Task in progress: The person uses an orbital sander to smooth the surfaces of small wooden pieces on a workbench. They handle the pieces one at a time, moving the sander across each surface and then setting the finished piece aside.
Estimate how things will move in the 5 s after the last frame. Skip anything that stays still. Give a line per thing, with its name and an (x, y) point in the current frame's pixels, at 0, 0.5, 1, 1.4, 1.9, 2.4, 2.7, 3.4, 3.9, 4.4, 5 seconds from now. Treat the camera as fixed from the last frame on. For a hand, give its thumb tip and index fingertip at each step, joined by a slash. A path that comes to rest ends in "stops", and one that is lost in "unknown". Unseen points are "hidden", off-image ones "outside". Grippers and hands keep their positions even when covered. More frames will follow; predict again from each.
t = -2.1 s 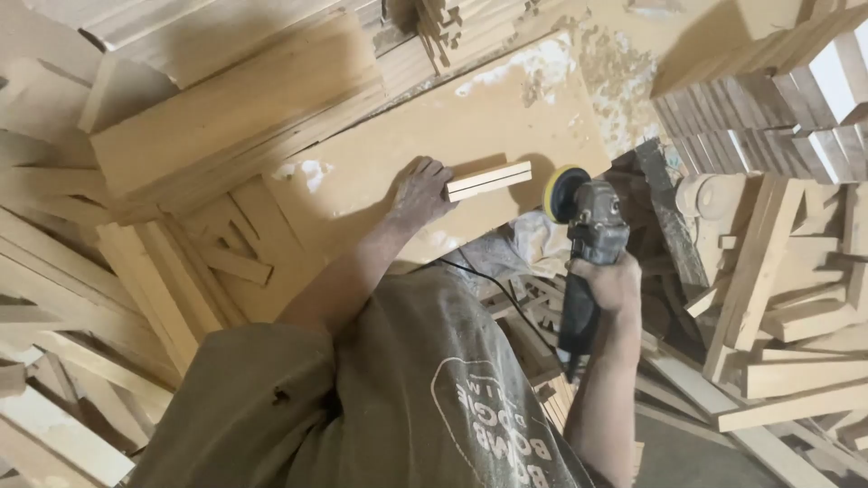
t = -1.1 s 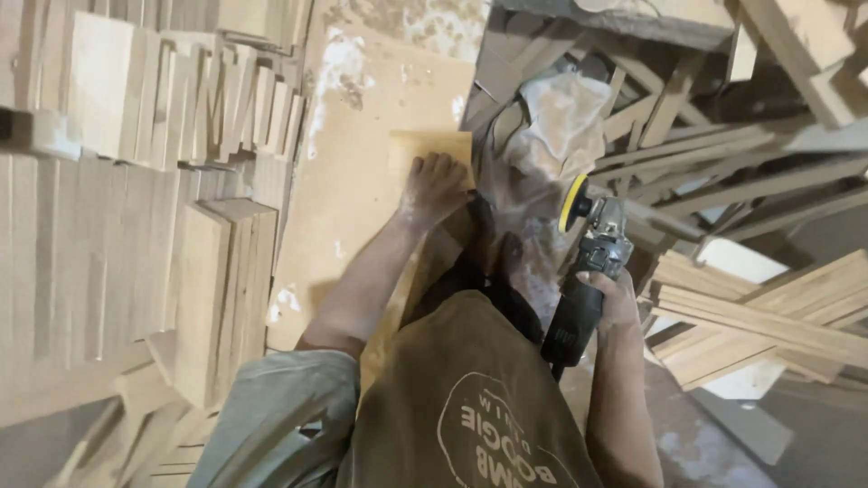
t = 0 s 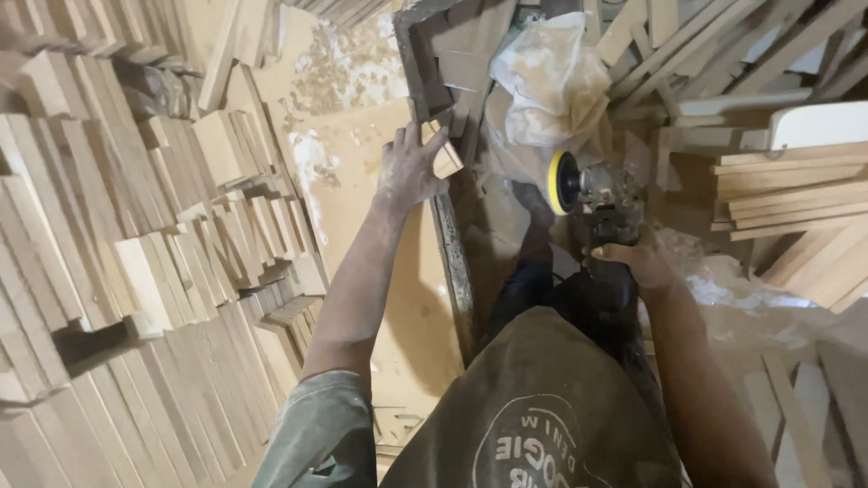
black sander with yellow disc: (608, 233) (585, 234) (584, 236) (581, 233) (579, 232) (577, 233) (573, 232) (534, 228) (501, 192) (497, 184) (506, 195)
small wooden piece with dark knot: (433, 153) (422, 173) (423, 173) (422, 173) (423, 172) (422, 172) (423, 176) (417, 182) stops
small plain wooden piece: (435, 157) (425, 177) (427, 177) (426, 177) (426, 177) (425, 177) (426, 181) (421, 189) stops
left hand: (443, 187)/(444, 131) (438, 205)/(431, 161) (436, 202)/(431, 167) (448, 206)/(425, 128) (434, 204)/(408, 132) (429, 204)/(404, 138) (439, 207)/(407, 142) (394, 152)/(370, 132) stops
right hand: (570, 249)/(585, 233) (552, 245)/(570, 231) (551, 245)/(568, 227) (554, 249)/(563, 231) (554, 248)/(561, 226) (556, 249)/(559, 222) (552, 248)/(553, 225) (510, 253)/(517, 232) (472, 211)/(480, 179) (465, 205)/(476, 175) (484, 223)/(495, 195)

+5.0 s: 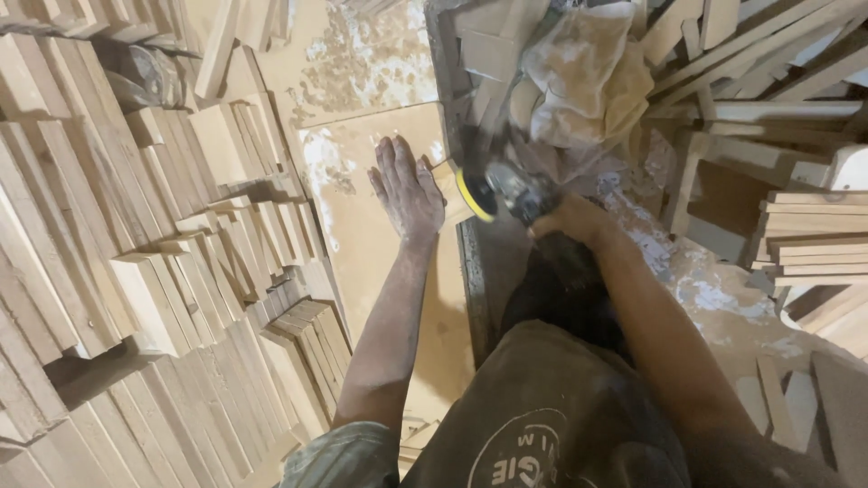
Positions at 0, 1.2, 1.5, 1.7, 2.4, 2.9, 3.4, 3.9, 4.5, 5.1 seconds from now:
black sander with yellow disc: (541, 210) (669, 245) (711, 257) (703, 266) (536, 259) (461, 261) (462, 258) (484, 303) (574, 255) (590, 261)
small wooden piece with dark knot: (442, 195) (438, 202) (400, 172) (354, 167) (445, 246) (439, 253) (442, 252) (443, 247) (393, 275) (449, 240)
small plain wooden piece: (445, 201) (442, 205) (404, 174) (361, 166) stops
left hand: (421, 162)/(396, 137) (455, 242)/(423, 178) (429, 211)/(371, 166) (387, 194)/(327, 173) (454, 292)/(409, 253) (454, 287)/(412, 250) (453, 288)/(413, 252) (451, 291)/(408, 254) (443, 313)/(410, 315) (441, 270)/(444, 264)
right hand: (517, 242)/(527, 207) (662, 258)/(648, 223) (691, 277)/(687, 242) (688, 285)/(687, 245) (541, 298)/(555, 246) (477, 293)/(479, 248) (469, 294)/(468, 238) (486, 322)/(493, 286) (566, 288)/(588, 260) (583, 294)/(605, 269)

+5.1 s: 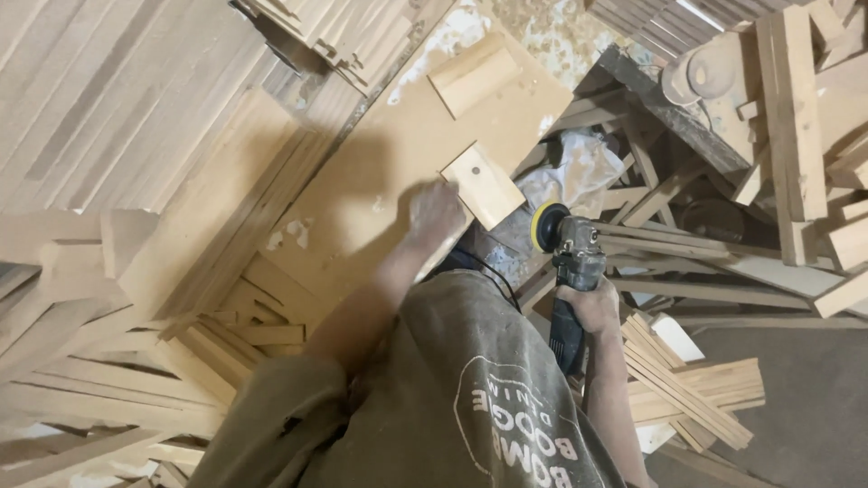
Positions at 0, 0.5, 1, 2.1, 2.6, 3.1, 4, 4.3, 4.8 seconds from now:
black sander with yellow disc: (575, 271) (550, 261) (512, 189) (574, 258) (564, 253) (514, 232) (527, 203) (512, 213) (573, 234)
small wooden piece with dark knot: (483, 186) (460, 186) (461, 189) (458, 183) (456, 179) (461, 184) (459, 182) (457, 183) (429, 174)
left hand: (454, 201)/(453, 199) (443, 225)/(440, 168) (443, 224)/(431, 170) (492, 211)/(480, 152) (441, 220)/(426, 160) (434, 219)/(418, 166) (433, 219)/(418, 165) (433, 218)/(417, 165) (422, 220)/(386, 175)
right hand: (557, 289)/(573, 283) (535, 284)/(557, 271) (502, 216)/(518, 186) (552, 278)/(570, 270) (544, 277)/(563, 266) (513, 263)/(528, 236) (524, 219)/(530, 210) (506, 245)/(521, 223) (553, 254)/(576, 245)

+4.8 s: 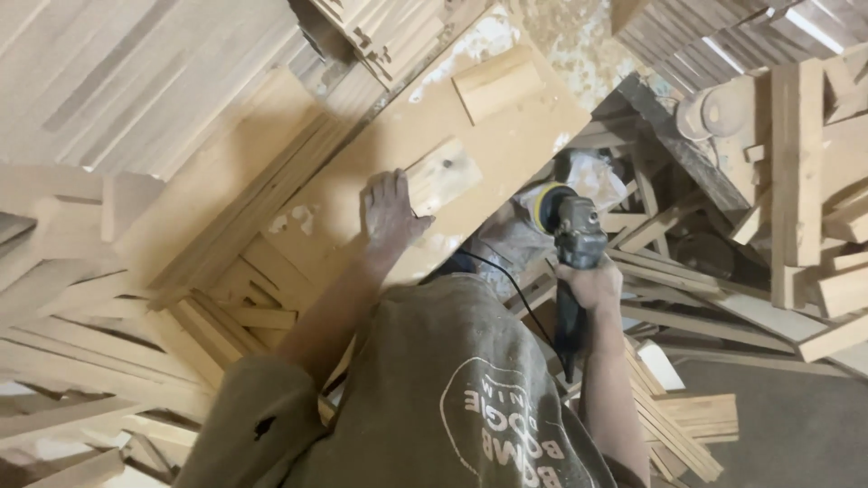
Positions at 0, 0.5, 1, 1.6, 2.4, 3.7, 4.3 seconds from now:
black sander with yellow disc: (576, 252) (562, 268) (521, 232) (530, 213) (582, 250) (589, 265) (527, 243)
small wooden piece with dark knot: (439, 176) (479, 189) (470, 193) (468, 191) (471, 180) outside outside
small plain wooden piece: (499, 84) (499, 84) (499, 84) (499, 84) (499, 84) (489, 157) (472, 186)
left hand: (430, 221)/(400, 171) (461, 197)/(476, 158) (442, 226)/(445, 172) (441, 226)/(444, 172) (449, 215)/(440, 163) (456, 187)/(466, 139) (444, 217)/(444, 163)
right hand: (555, 269)/(578, 263) (544, 287)/(564, 278) (520, 259)/(526, 244) (525, 244)/(535, 226) (567, 260)/(583, 253) (565, 273)/(582, 266) (524, 272)/(540, 250)

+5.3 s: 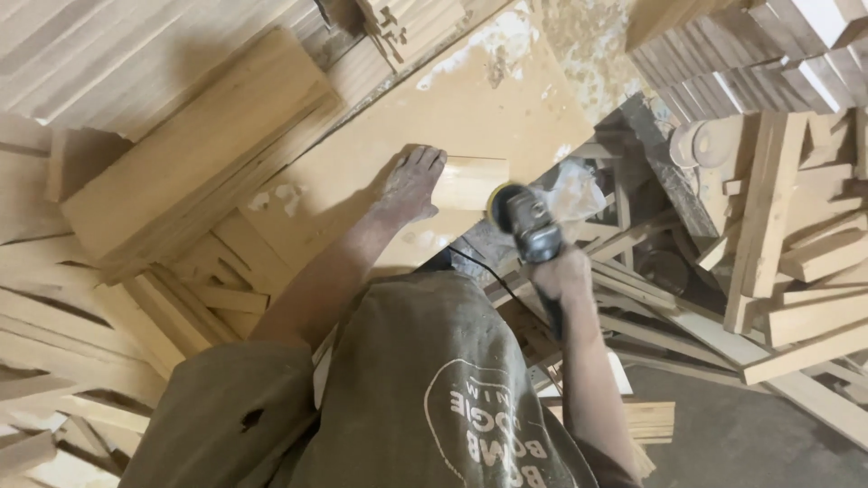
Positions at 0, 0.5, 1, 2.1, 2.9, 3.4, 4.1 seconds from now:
black sander with yellow disc: (537, 244) (562, 261) (549, 286) (533, 233) (550, 269) (550, 280) (509, 238)
left hand: (434, 211)/(442, 156) (434, 211)/(424, 156) (458, 196)/(486, 166) (436, 223)/(440, 163) (433, 221)/(437, 164) (434, 186)/(416, 151) (432, 212)/(439, 153)
right hand: (529, 264)/(538, 256) (544, 276)/(563, 266) (527, 301)/(545, 296) (517, 258)/(541, 226) (532, 285)/(550, 279) (520, 268)/(532, 266) (499, 262)/(517, 244)

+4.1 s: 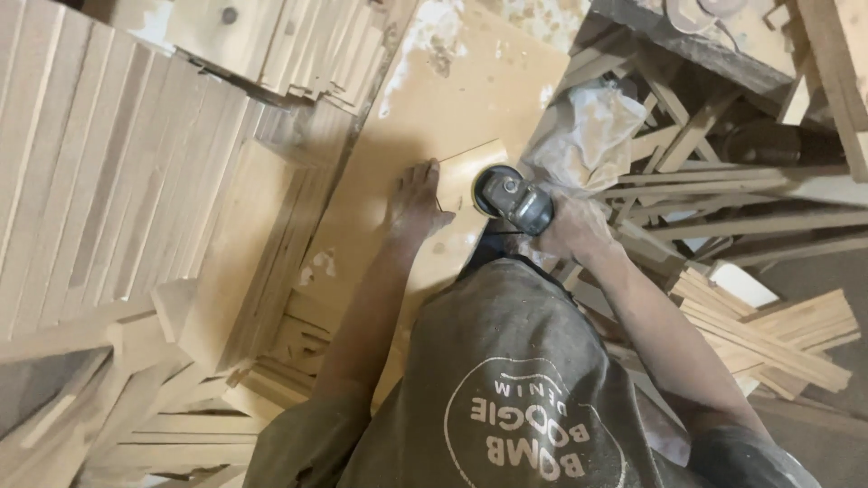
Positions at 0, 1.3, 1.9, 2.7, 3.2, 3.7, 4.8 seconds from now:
black sander with yellow disc: (529, 210) (585, 217) (579, 231) (554, 201) (544, 212) (543, 221) (627, 225)
small plain wooden piece: (471, 178) (450, 168) (499, 165) (485, 177) (484, 177) (486, 179) (203, 32)
left hand: (453, 217)/(433, 163) (447, 215)/(408, 181) (482, 206)/(477, 139) (480, 222)/(452, 167) (478, 222)/(451, 168) (481, 225)/(453, 171) (251, 64)/(219, 48)
right hand: (528, 237)/(542, 211) (570, 241)/(595, 225) (562, 258)/(587, 240) (554, 237)/(569, 215) (559, 241)/(564, 226) (548, 255)/(563, 227) (612, 235)/(618, 225)

